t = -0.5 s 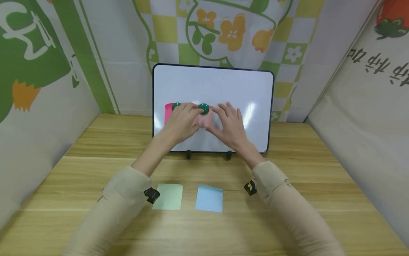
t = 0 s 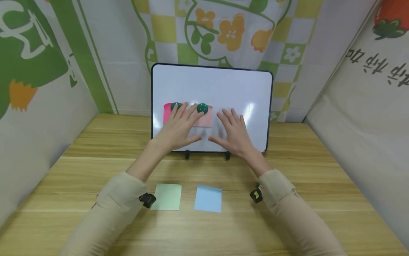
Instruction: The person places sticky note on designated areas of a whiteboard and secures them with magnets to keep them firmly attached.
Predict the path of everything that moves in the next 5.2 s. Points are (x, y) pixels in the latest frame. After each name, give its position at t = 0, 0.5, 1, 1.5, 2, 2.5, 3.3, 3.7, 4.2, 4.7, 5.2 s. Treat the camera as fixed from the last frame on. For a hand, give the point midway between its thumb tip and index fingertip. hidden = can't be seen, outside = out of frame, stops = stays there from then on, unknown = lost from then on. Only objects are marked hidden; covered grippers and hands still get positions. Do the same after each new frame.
left hand: (197, 125) (193, 135) (191, 146) (187, 153) (185, 156) (181, 163) (175, 173) (172, 178) (168, 183) (165, 182) (164, 181)

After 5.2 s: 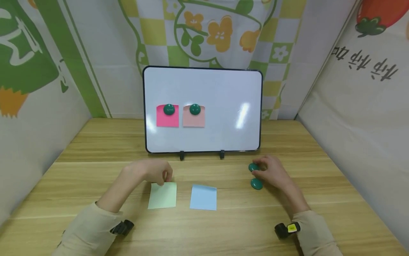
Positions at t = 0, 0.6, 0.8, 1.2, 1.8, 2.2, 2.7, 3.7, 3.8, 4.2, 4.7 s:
light green sticky note: (163, 196) (163, 194) (163, 193) (165, 189) (170, 183) (174, 177) (188, 165) (207, 143) (208, 141) (213, 132) (215, 127)
round green magnet: (254, 168) (254, 164) (255, 162) (255, 156) (253, 152) (251, 149) (249, 144) (238, 137) (237, 137) (233, 132) (228, 125)
left hand: (159, 182) (160, 181) (159, 179) (162, 176) (167, 171) (171, 165) (183, 153) (202, 132) (203, 130) (206, 123) (211, 116)
right hand: (246, 165) (246, 163) (247, 160) (247, 156) (245, 153) (243, 150) (241, 145) (231, 138) (230, 137) (225, 132) (221, 126)

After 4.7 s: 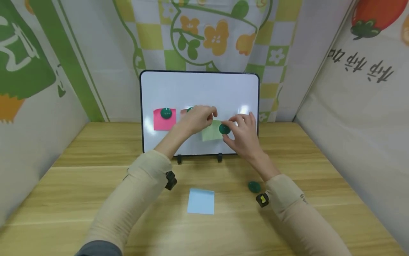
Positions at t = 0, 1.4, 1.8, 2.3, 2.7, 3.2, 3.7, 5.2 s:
light green sticky note: (213, 130) (214, 121) stops
round green magnet: (225, 128) (220, 116) (219, 114) stops
left hand: (208, 119) (212, 107) (212, 106) (212, 104) (212, 104) (212, 107) (209, 114) (205, 144)
right hand: (218, 129) (213, 116) (212, 115) (213, 114) (211, 113) (212, 113) (214, 117) (222, 133)

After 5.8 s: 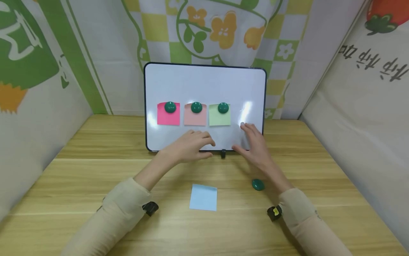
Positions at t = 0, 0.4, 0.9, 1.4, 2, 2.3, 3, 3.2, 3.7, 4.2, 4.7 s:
left hand: (207, 151) (207, 156) (207, 164) (207, 167) (206, 174) (205, 180) (200, 185) (199, 185) (199, 186) (195, 187) (194, 184)

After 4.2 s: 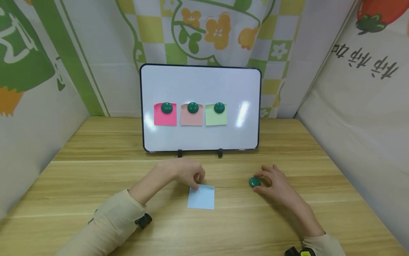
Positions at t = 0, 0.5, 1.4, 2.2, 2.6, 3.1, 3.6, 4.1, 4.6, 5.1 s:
light blue sticky note: (201, 196) (201, 195) (207, 190) (217, 172) (222, 163) (230, 153) (232, 148) (234, 144) (235, 139) (236, 134)
round green magnet: (255, 182) (256, 182) (255, 172) (245, 162) (243, 159) (242, 153) (242, 147) (242, 139) (243, 134) (245, 132)
left hand: (193, 186) (192, 184) (197, 177) (207, 161) (214, 153) (220, 143) (223, 137) (225, 134) (226, 129) (227, 125)
right hand: (247, 180) (248, 180) (248, 171) (238, 163) (237, 160) (235, 154) (236, 148) (235, 139) (237, 135) (238, 133)

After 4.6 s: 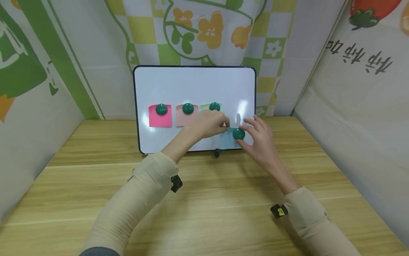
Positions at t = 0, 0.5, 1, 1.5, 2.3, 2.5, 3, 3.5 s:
light blue sticky note: (231, 139) (232, 133) (232, 128) (233, 124) (236, 118) (236, 115) stops
round green magnet: (238, 134) (240, 131) (239, 126) (239, 118) (237, 111) (236, 108) stops
left hand: (222, 129) (223, 124) (224, 119) (226, 114) (226, 108) (225, 105) stops
right hand: (233, 135) (234, 132) (233, 127) (233, 119) (231, 111) (230, 110) (229, 108) (228, 107)

